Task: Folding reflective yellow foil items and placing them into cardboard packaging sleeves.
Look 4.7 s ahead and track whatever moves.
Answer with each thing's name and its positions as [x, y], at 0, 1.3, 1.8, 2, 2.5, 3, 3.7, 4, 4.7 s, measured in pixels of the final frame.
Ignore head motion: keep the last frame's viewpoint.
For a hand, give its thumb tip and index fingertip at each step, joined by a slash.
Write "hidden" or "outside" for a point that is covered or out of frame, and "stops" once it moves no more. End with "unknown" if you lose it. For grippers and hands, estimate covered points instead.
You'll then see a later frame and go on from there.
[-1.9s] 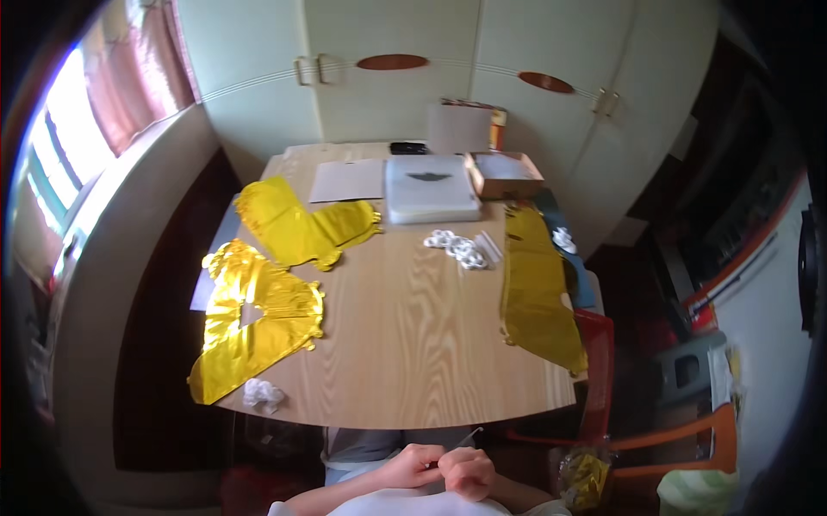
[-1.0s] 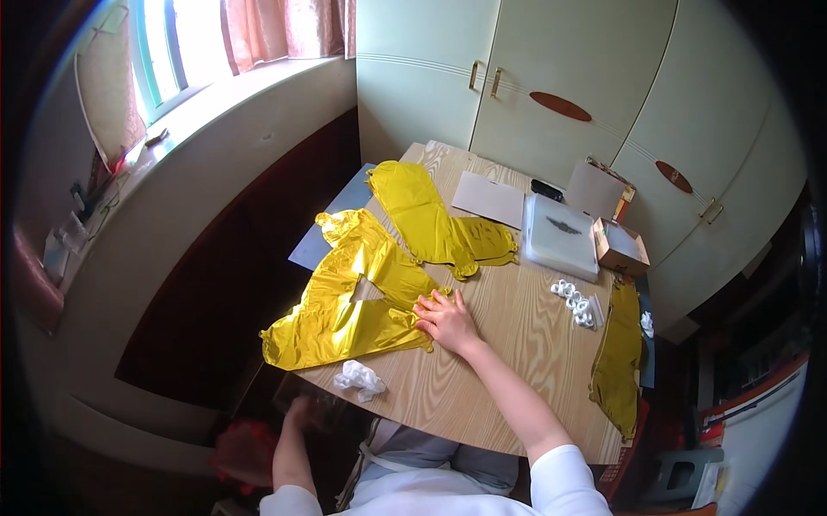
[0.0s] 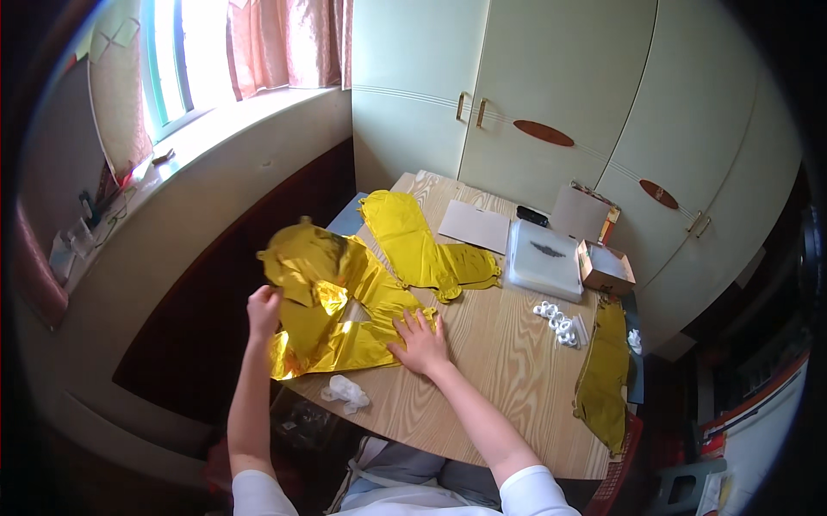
gold foil letter A balloon: [308, 284] [172, 244] [193, 218] [310, 295] [424, 342] [451, 337] [488, 378] [489, 368] [489, 368]
left hand: [279, 288]/[279, 294] [105, 198]/[100, 203] [187, 192]/[188, 183] [331, 274]/[360, 247] [449, 259]/[438, 256] [458, 267]/[442, 272] [466, 331]/[463, 325] [411, 331]/[418, 301] [326, 276]/[327, 272]
right hand: [389, 344]/[397, 317] [387, 343]/[396, 316] [394, 344]/[408, 312] [406, 358]/[406, 313] [478, 433]/[448, 395] [518, 371]/[517, 372] [541, 364]/[548, 364] [531, 361]/[542, 347] [394, 369]/[395, 348]

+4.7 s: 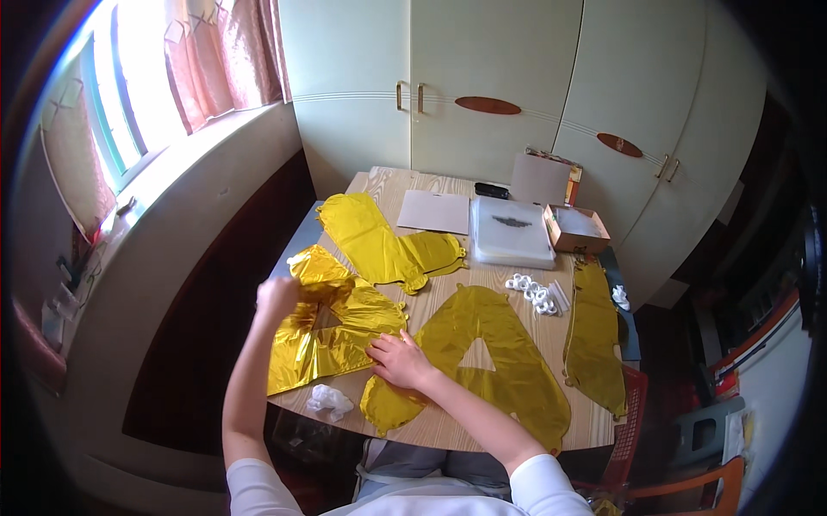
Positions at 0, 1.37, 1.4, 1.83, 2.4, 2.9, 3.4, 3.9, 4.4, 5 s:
long gold foil balloon: [593, 335] [591, 339] [595, 339] [617, 317] [725, 258] [497, 349] [490, 366] [494, 376] [492, 366] [492, 366]
left hand: [291, 291]/[292, 287] [572, 362]/[570, 355] [574, 360]/[572, 353] [576, 371]/[594, 328] [587, 350]/[589, 314] [468, 322]/[457, 297] [469, 389]/[483, 350] [485, 381]/[502, 345] [484, 374]/[502, 344] [485, 374]/[503, 342]
right hand: [373, 369]/[370, 349] [599, 348]/[595, 353] [605, 344]/[599, 351] [652, 320]/[642, 321] [705, 274]/[702, 277] [469, 414]/[471, 411] [473, 412]/[483, 392] [524, 380]/[538, 352] [511, 386]/[521, 355] [515, 384]/[524, 363]

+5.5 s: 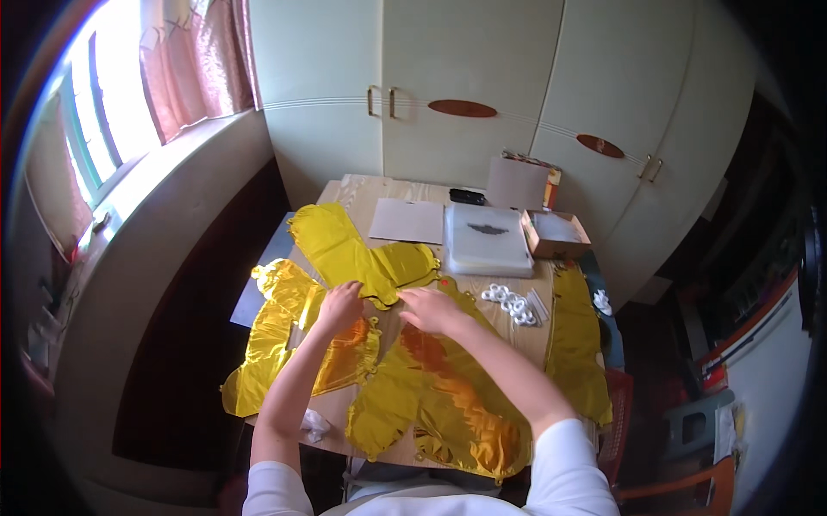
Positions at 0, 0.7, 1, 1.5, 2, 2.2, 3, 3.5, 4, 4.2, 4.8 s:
gold foil letter L balloon: [358, 261] [353, 255] [352, 256] [351, 254] [352, 255] [353, 254] [350, 253] [351, 243] [407, 182] [437, 147] [430, 290]
left hand: [358, 301]/[359, 282] [339, 302]/[336, 291] [343, 302]/[342, 287] [348, 300]/[349, 291] [348, 300]/[347, 294] [348, 300]/[347, 290] [352, 304]/[347, 285] [355, 286]/[343, 274] [359, 286]/[345, 260] [360, 286]/[346, 256] [384, 266]/[408, 286]
right hand: [401, 315]/[401, 294] [359, 288]/[360, 287] [359, 287]/[364, 284] [365, 280]/[369, 280] [364, 291]/[362, 288] [362, 290]/[364, 286] [360, 277]/[368, 280] [371, 249]/[373, 245] [429, 158]/[432, 156] [474, 126]/[477, 125] [443, 328]/[434, 320]

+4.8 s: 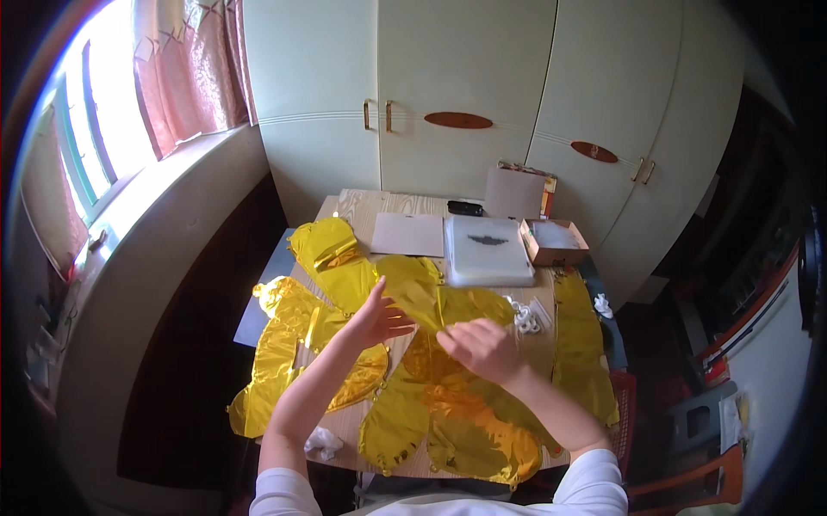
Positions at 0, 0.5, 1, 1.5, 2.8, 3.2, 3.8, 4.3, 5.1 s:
gold foil letter L balloon: [437, 303] [453, 332] [462, 327] [466, 356] [465, 389] [465, 389] [470, 391] stops
left hand: [387, 280]/[411, 299] [428, 307]/[429, 295] [439, 342]/[443, 331] [443, 349]/[443, 329] unknown
right hand: [451, 340]/[442, 334] [493, 408]/[472, 401] [509, 386]/[515, 348] [508, 403]/[506, 380] [503, 392]/[498, 378] [504, 393]/[500, 382] [497, 379]/[504, 356] [498, 375]/[508, 357] [493, 396]/[486, 381]

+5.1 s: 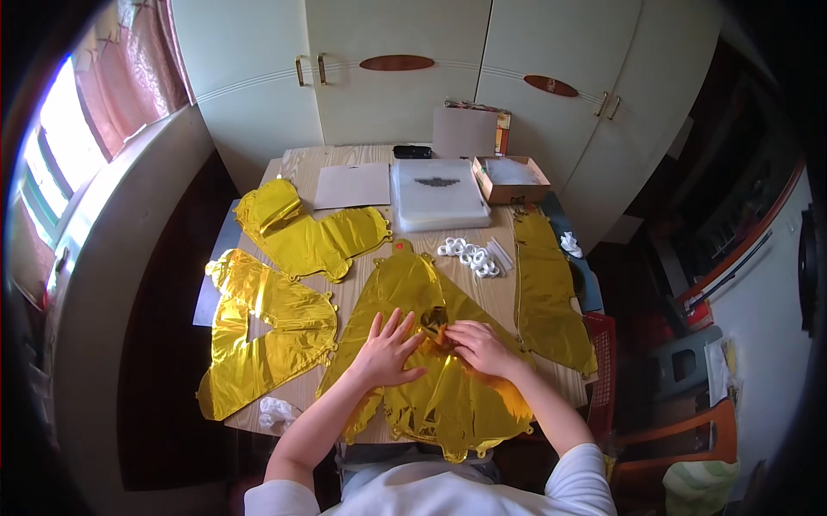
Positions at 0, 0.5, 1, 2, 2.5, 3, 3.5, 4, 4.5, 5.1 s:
long gold foil balloon: [487, 384] [487, 384] [487, 384] [487, 384] [487, 384] [474, 375] [426, 391] [426, 390] [425, 401] [425, 401]
left hand: [423, 369]/[421, 333] [423, 370]/[416, 336] [442, 367]/[448, 337] [435, 353]/[445, 317] unknown
right hand: [457, 348]/[447, 333] [447, 358]/[440, 311] [451, 359]/[439, 306] [454, 382]/[445, 352] [519, 429]/[520, 412] [502, 438]/[506, 434] [415, 444]/[417, 442] [429, 435]/[427, 423] [453, 417]/[453, 395] [447, 428]/[446, 383]

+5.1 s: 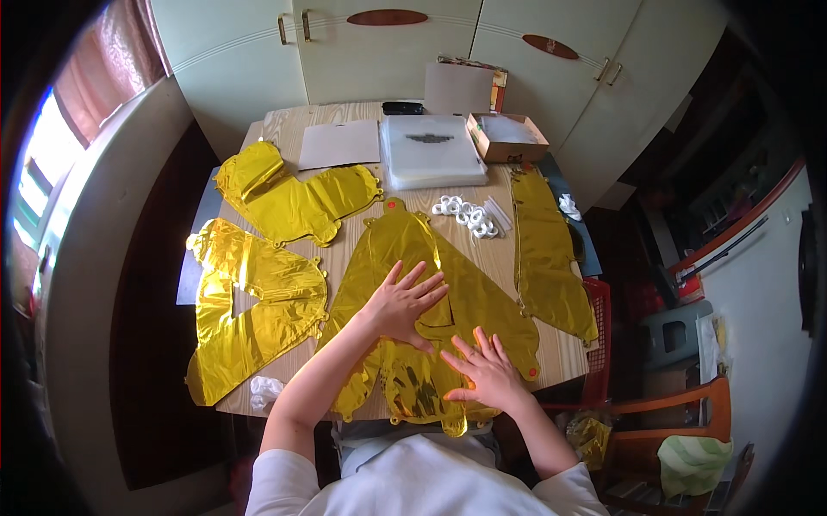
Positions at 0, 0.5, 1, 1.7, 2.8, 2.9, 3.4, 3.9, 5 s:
left hand: [428, 351]/[446, 284] [432, 352]/[452, 297] [431, 363]/[454, 302] unknown
right hand: [447, 399]/[444, 351] [447, 404]/[445, 346] [447, 407]/[446, 355] [447, 399]/[441, 368] [482, 422]/[483, 411] [507, 407]/[512, 407] [451, 424]/[457, 418] [461, 396]/[460, 378] [455, 397]/[453, 341]

